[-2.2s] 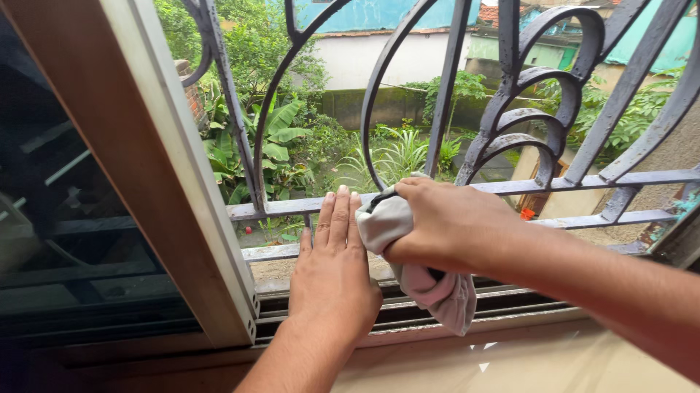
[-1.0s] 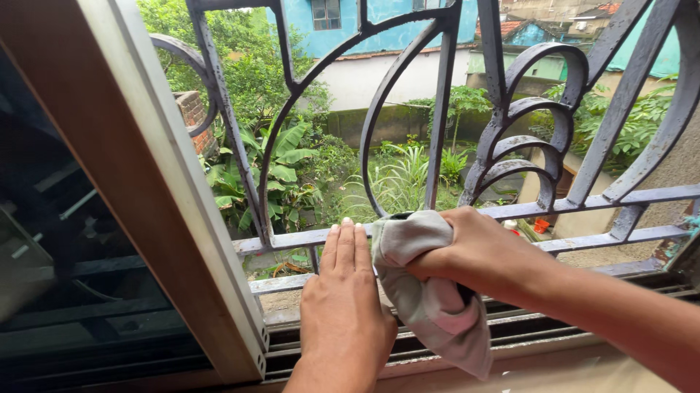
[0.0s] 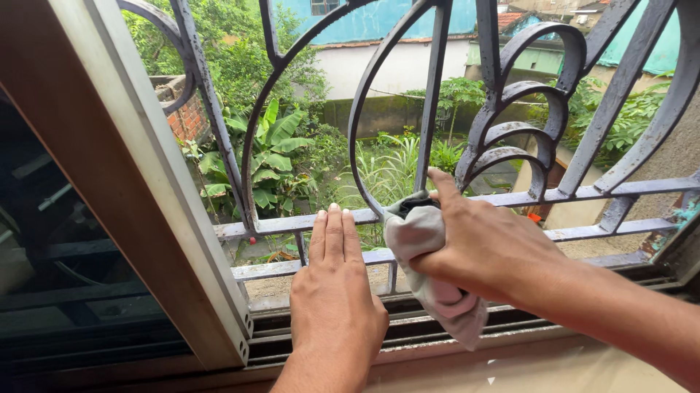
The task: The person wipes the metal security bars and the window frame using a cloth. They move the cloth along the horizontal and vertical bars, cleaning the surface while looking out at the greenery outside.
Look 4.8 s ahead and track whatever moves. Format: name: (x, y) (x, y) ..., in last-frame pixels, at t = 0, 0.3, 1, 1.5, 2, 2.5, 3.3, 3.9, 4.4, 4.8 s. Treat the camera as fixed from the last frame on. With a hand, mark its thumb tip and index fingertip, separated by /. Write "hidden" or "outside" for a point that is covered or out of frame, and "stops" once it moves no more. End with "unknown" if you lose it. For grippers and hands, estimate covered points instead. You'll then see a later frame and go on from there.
light grey cloth: (429, 265) (440, 279) (449, 273) (480, 285) (504, 255) (478, 265) (499, 265) (512, 263) (525, 265) (528, 262)
left hand: (356, 291)/(339, 207) (358, 290)/(340, 208) (359, 290)/(341, 207) (359, 291)/(343, 208) (356, 288)/(342, 206) (353, 290)/(340, 208) (352, 303)/(336, 215) (344, 300)/(344, 209) (349, 307)/(346, 213) (350, 307)/(343, 215)
right hand: (420, 263)/(447, 172) (421, 268)/(455, 181) (436, 263)/(446, 174) (477, 290)/(468, 198) (513, 266)/(512, 197) (477, 256)/(467, 226) (488, 258)/(472, 208) (494, 261)/(485, 200) (512, 269)/(484, 198) (517, 258)/(497, 207)

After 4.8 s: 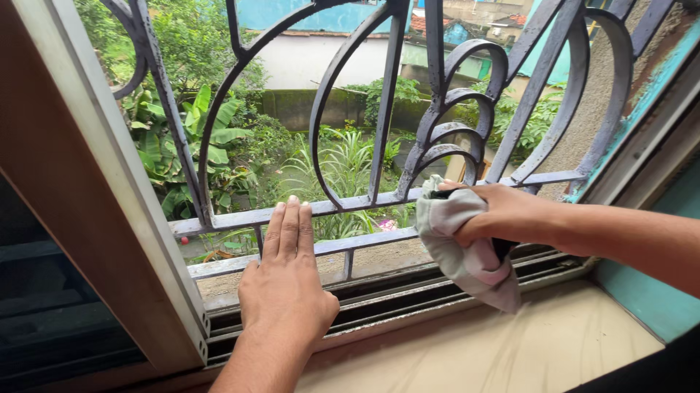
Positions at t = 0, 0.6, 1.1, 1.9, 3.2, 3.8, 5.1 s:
light grey cloth: (464, 242) (470, 236) (461, 240) (487, 285) (501, 226) (505, 226) (504, 238)
left hand: (308, 295)/(298, 205) (319, 283)/(296, 201) (406, 251)/(401, 190) (410, 250)/(414, 182) (422, 252)/(410, 185) (432, 260)/(410, 186) (417, 255)/(416, 185)
right hand: (455, 238)/(438, 195) (462, 238)/(452, 186) (454, 239)/(452, 181) (478, 275)/(462, 235) (496, 230)/(481, 173) (495, 223)/(490, 176) (504, 236)/(492, 187)

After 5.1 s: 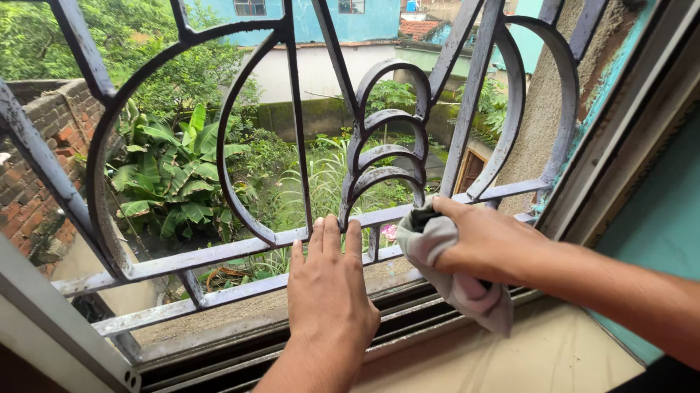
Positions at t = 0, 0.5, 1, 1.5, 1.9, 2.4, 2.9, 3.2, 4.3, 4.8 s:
light grey cloth: (448, 265) (450, 267) (458, 281) (471, 252) (470, 257) (416, 279) (404, 270) (411, 269) (554, 255) (527, 237)
left hand: (350, 291)/(350, 213) (354, 299)/(350, 215) (348, 296)/(348, 217) (362, 307)/(349, 213) (350, 293)/(349, 218) (341, 275)/(352, 216) (358, 268)/(356, 215) (360, 288)/(363, 207) (470, 354)/(457, 237) (444, 286)/(441, 229)
right hand: (444, 265)/(438, 208) (442, 274)/(438, 214) (453, 281)/(446, 236) (497, 275)/(472, 208) (469, 260)/(460, 198) (420, 293)/(421, 224) (388, 273)/(386, 211) (392, 271)/(375, 215) (565, 246)/(563, 234) (528, 233)/(502, 192)

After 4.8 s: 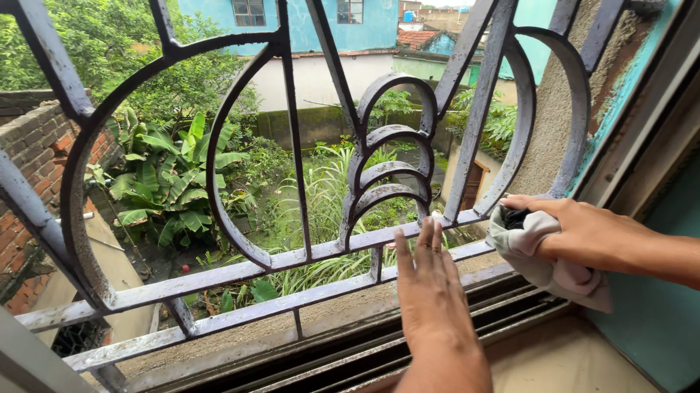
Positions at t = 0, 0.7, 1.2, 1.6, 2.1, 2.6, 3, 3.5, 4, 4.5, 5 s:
light grey cloth: (538, 253) (543, 252) (557, 244) (534, 257) (560, 249) (568, 250) (552, 251) (543, 237) (526, 267) (420, 289) (345, 362)
left hand: (452, 308)/(447, 245) (466, 284)/(452, 230) (459, 280)/(449, 225) (470, 277)/(450, 219) (475, 277)/(452, 217) (478, 277)/(451, 222) (475, 283)/(452, 236) (473, 282)/(449, 238) (457, 289)/(444, 235) outside/(269, 370) outside
right hand: (540, 250)/(510, 205) (531, 238)/(519, 192) (552, 242)/(534, 200) (532, 251)/(510, 221) (568, 250)/(546, 199) (564, 249)/(539, 206) (541, 241)/(530, 219) (542, 223)/(539, 217) (530, 254)/(517, 242) (416, 278)/(413, 253) (347, 350)/(345, 318)

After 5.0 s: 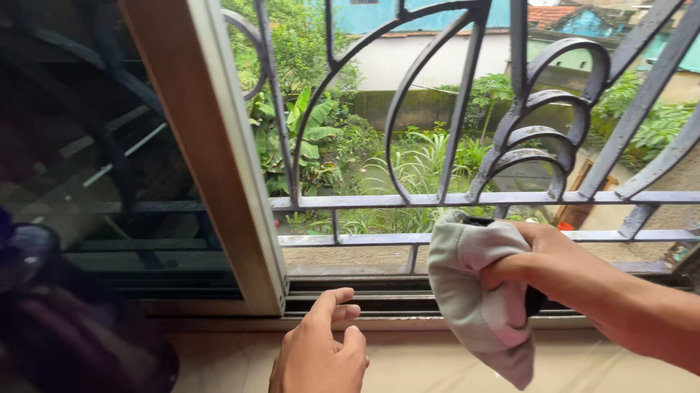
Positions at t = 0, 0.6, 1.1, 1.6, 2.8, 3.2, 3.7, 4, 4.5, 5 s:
light grey cloth: (481, 289) (380, 245) (347, 252) (378, 254) (358, 249) (401, 260) (414, 264) (493, 312) (490, 287) (418, 287)
left hand: (349, 336)/(348, 299) (300, 358)/(295, 317) outside/(262, 353) (283, 389)/(268, 342) (279, 318)/(274, 287) (294, 312)/(294, 281) (334, 261)/(332, 239) (352, 260)/(345, 237) (366, 263)/(349, 213) (345, 254)/(350, 211)
right hand: (488, 277)/(483, 258) (369, 226)/(376, 221) (331, 248)/(324, 221) (364, 249)/(364, 223) (343, 247)/(335, 198) (397, 254)/(390, 203) (411, 264)/(393, 205) (502, 318)/(488, 295) (482, 271)/(487, 258) (398, 269)/(397, 256)

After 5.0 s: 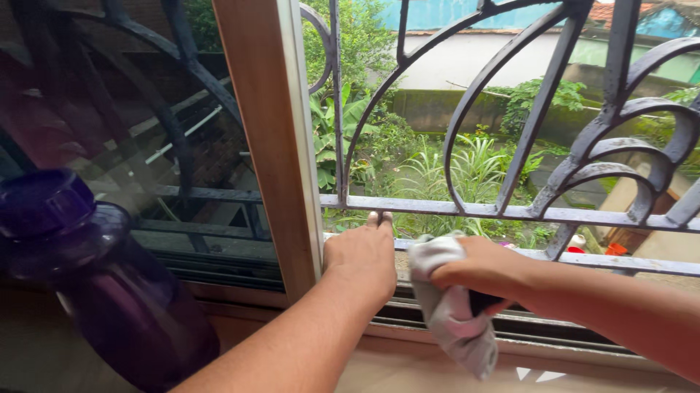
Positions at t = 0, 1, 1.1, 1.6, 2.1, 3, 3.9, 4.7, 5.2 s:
light grey cloth: (453, 300) (483, 304) (487, 303) (665, 340) (664, 310) outside outside (665, 324) (679, 319)
left hand: (376, 259)/(383, 213) (370, 260)/(381, 220) (370, 259)/(382, 220) (460, 286)/(447, 242) (485, 319)/(467, 244) (471, 308)/(460, 243) (472, 309)/(459, 244) (470, 300)/(462, 243) (467, 300)/(465, 243)
right hand: (433, 280)/(430, 265) (465, 279)/(476, 279) (467, 281)/(471, 276) (686, 332)/(668, 319) (645, 285)/(640, 283) outside/(699, 297) outside (654, 312)/(609, 264) (650, 297)/(674, 295)

